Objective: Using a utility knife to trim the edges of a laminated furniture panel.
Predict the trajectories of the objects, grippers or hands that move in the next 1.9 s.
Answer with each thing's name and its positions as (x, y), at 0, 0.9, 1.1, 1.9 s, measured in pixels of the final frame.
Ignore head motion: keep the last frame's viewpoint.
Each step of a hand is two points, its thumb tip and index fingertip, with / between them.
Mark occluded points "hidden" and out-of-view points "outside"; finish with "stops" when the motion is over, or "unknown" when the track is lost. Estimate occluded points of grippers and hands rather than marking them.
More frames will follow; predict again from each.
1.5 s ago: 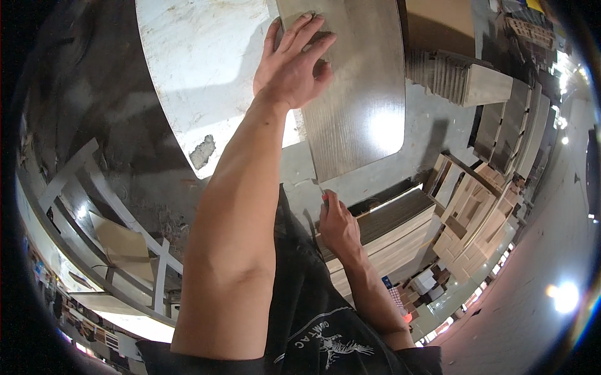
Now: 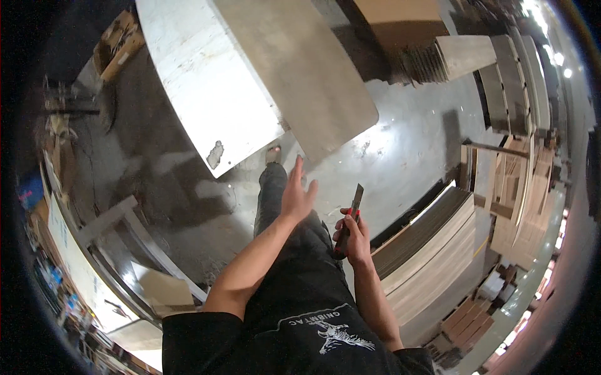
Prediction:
red and black utility knife: (350, 218) (272, 203) (293, 192) (333, 213)
left hand: (316, 182)/(299, 159) (282, 178)/(277, 183) (309, 172)/(298, 175) (351, 199)/(342, 199)
right hand: (349, 215)/(342, 211) (276, 206)/(267, 198) (297, 197)/(288, 188) (339, 225)/(327, 213)

